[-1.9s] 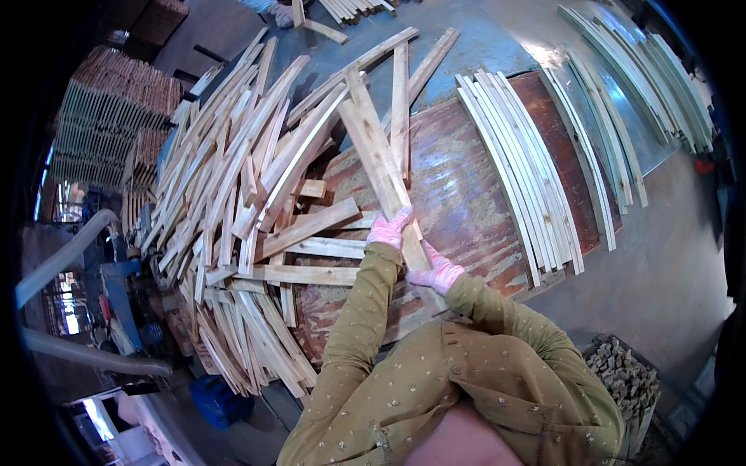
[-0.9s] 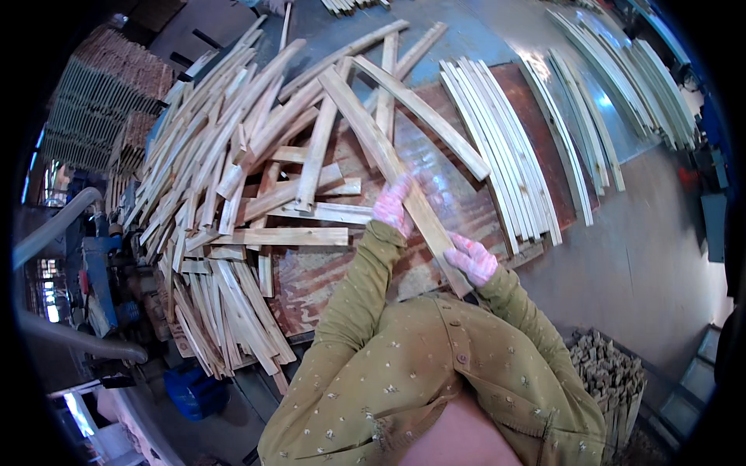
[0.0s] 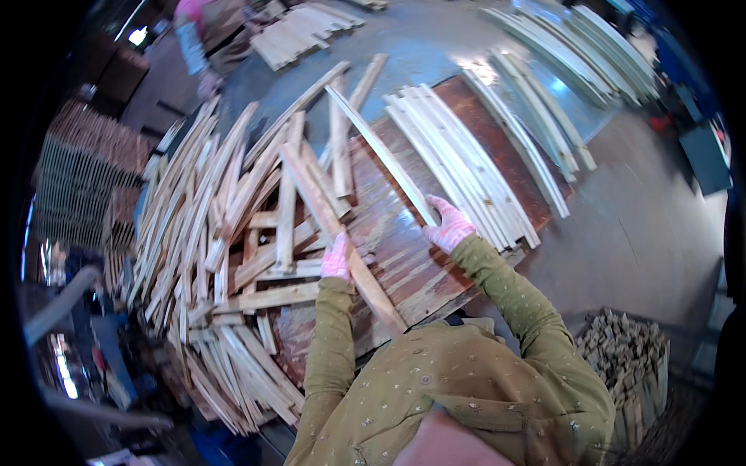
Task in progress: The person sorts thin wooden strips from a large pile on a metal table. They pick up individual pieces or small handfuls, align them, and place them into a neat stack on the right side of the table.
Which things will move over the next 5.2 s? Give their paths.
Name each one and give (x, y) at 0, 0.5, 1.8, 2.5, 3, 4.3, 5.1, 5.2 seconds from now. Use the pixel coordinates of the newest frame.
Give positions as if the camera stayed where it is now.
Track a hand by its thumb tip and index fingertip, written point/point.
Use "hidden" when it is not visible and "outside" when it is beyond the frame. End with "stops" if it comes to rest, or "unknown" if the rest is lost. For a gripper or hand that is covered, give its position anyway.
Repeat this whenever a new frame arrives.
wooden strip: (342, 239) (382, 192) (494, 116) (497, 134) stops
wooden strip: (385, 157) (435, 181) (435, 181) (435, 181) hidden hidden hidden hidden
wooden strip: (339, 137) (339, 137) (338, 136) (361, 236) (399, 174) (399, 169) (414, 185) (414, 185)
wooden strip: (357, 103) (357, 103) (357, 103) (383, 202) (421, 175) (421, 175) hidden hidden
wooden strip: (323, 181) (323, 181) (323, 181) (323, 181) (323, 181) (335, 189) (433, 164) (447, 151)
wooden strip: hidden hidden hidden hidden hidden (262, 211) (302, 205) (303, 206)
left hand: (342, 229)/(350, 234) (381, 177)/(386, 180) (352, 150)/(320, 132) (355, 242)/(382, 251) (437, 233)/(435, 227) (373, 216)/(354, 212) (275, 229)/(259, 213) (275, 232)/(258, 213)
right hand: (424, 227)/(430, 197) (488, 184)/(500, 153) (518, 169)/(540, 146) (376, 208)/(392, 188) (423, 229)/(428, 194) (415, 209)/(425, 177) (459, 211)/(470, 193) (473, 198)/(482, 182)

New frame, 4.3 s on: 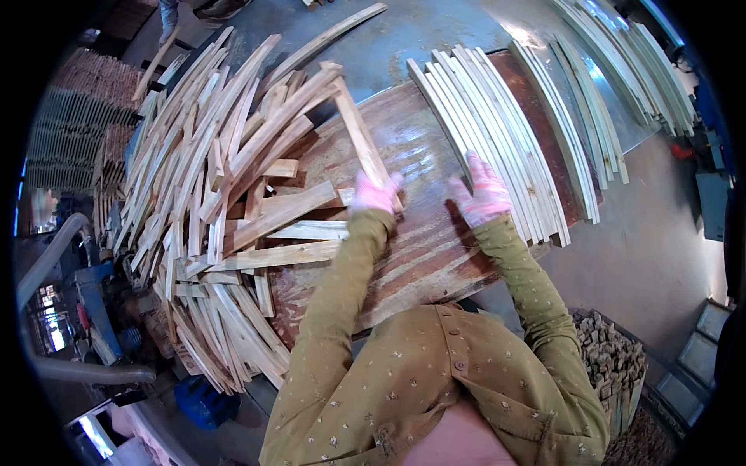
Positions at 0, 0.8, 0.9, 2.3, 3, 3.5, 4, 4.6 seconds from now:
wooden strip: (274, 130) (303, 139) (306, 139) (373, 193) (399, 192) (467, 175) hidden hidden
wooden strip: (446, 134) (458, 155) (458, 155) hidden hidden hidden hidden hidden
wooden strip: (364, 142) (482, 137) (499, 128) (542, 127) stops
wooden strip: (274, 157) (318, 153) (319, 154) (463, 152) (552, 113) (551, 131) stops
wooden strip: hidden hidden hidden (241, 177) (241, 177) (241, 177) (354, 202) (427, 159)
wooden strip: hidden hidden hidden hidden hidden (220, 182) (220, 182) (247, 161)
left hand: (404, 180)/(381, 170) (286, 178)/(268, 158) (285, 182)/(267, 158) (366, 184)/(390, 186) (425, 197)/(414, 210) (331, 161)/(289, 148) (345, 236)/(342, 219) (250, 195)/(238, 177)
right hand: (455, 182)/(472, 149) (503, 195)/(515, 177) (518, 185)/(529, 169) (486, 210)/(459, 192) (568, 169)/(582, 159) (514, 179)/(524, 148) (360, 213)/(366, 193) (446, 200)/(457, 176)

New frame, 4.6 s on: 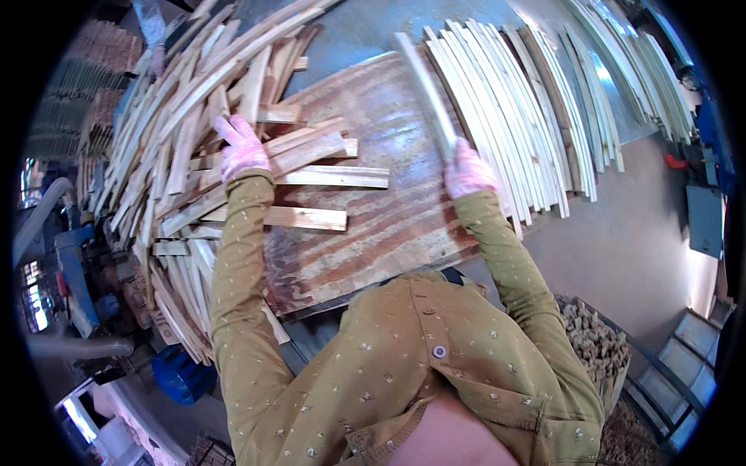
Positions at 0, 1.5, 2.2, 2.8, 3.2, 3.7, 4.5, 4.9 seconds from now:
wooden strip: (437, 116) (461, 133) (461, 133) hidden hidden hidden hidden hidden
wooden strip: (251, 99) (441, 125) (441, 125) (456, 117) hidden hidden hidden hidden
wooden strip: (262, 177) (409, 137) (379, 170) (415, 152) (446, 140) (449, 138) hidden hidden
wooden strip: (286, 142) (270, 151) (372, 168) (410, 150) (441, 142) (445, 139) hidden hidden
pale wooden strip: (309, 176) (309, 176) (309, 176) (309, 176) (285, 183) (408, 134) (378, 140) (449, 126)
wooden strip: (274, 217) (274, 217) (274, 217) (274, 217) (274, 217) (274, 217) (353, 260) (374, 267)
left hand: (247, 138)/(237, 119) (250, 166)/(239, 144) (392, 159)/(365, 156) (429, 135)/(413, 140) (311, 180)/(317, 148) (299, 144)/(280, 129) (401, 238)/(376, 216) (345, 275)/(353, 253)
right hand: (450, 160)/(463, 138) (419, 177)/(437, 150) (406, 215)/(415, 184) (484, 193)/(488, 162) (469, 206)/(471, 172) (441, 205)/(447, 171) (364, 187)/(383, 159) (438, 128)/(450, 115)

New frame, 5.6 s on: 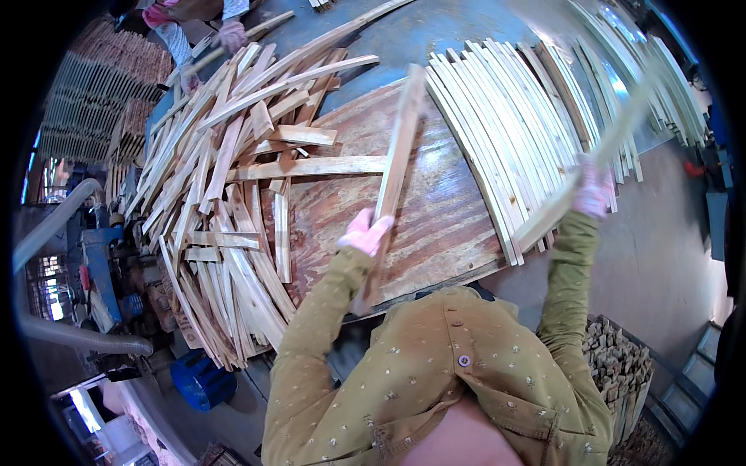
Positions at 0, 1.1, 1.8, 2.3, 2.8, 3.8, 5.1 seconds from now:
wooden strip: (571, 116) (571, 116) (571, 116) (571, 116) (563, 115) (551, 114) (566, 113)
wooden strip: (390, 186) (400, 185) (450, 170) (446, 171) (465, 164) hidden (456, 171)
small bundle of wooden strips: (568, 105) (568, 105) (577, 123) (565, 101) (558, 92) (579, 106) (573, 103)
left hand: (386, 219)/(380, 219) (415, 181)/(405, 191) (463, 174)/(443, 172) (465, 182)/(436, 173) (469, 175)/(448, 154) (543, 139)/(561, 126) (464, 186)/(450, 189)
right hand: (577, 156)/(584, 154) (490, 224)/(492, 191) (602, 163)/(604, 145) (573, 149)/(591, 119) (578, 146)/(594, 117) (584, 140)/(600, 116) (579, 134)/(594, 114)

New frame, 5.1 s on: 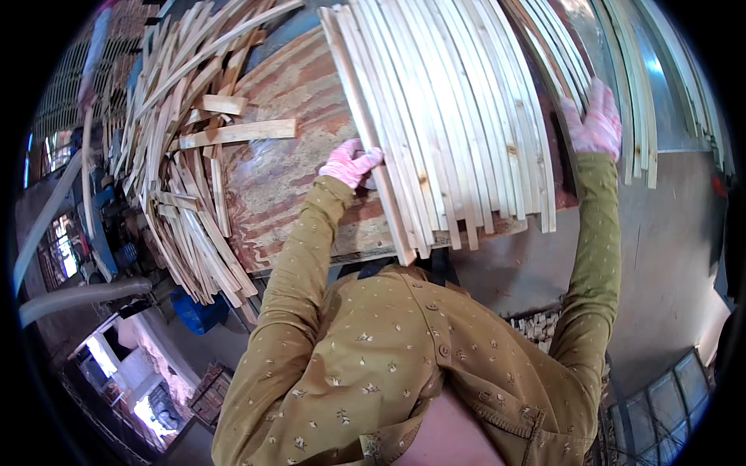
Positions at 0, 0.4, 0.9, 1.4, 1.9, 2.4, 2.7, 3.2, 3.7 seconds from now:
wooden strip: (545, 70) (518, 75) hidden hidden hidden hidden hidden hidden hidden
wooden strip: (367, 137) (361, 142) (335, 120) hidden hidden hidden hidden hidden hidden
wooden strip: (238, 133) (238, 133) (221, 138) (240, 192) (227, 216) (286, 209) (301, 217) (232, 233) (187, 255)
wooden strip: (175, 199) (175, 199) (168, 207) (180, 224) (181, 259) (186, 260) (186, 260) (186, 260) hidden
left hand: (382, 152)/(375, 151) (376, 154)/(368, 142) (192, 198)/(176, 214) (194, 227)/(194, 222) (200, 251)/(201, 243) (296, 180)/(305, 181) (300, 180)/(311, 173) (221, 215)/(224, 218) (223, 159)/(198, 152)
right hand: (566, 102)/(597, 80) (402, 204)/(403, 156) (284, 147)/(275, 111) (296, 241)/(305, 223) (267, 236)/(279, 241) (329, 291)/(340, 260) (337, 284)/(333, 271) (297, 211)/(299, 191) (230, 126)/(220, 94)

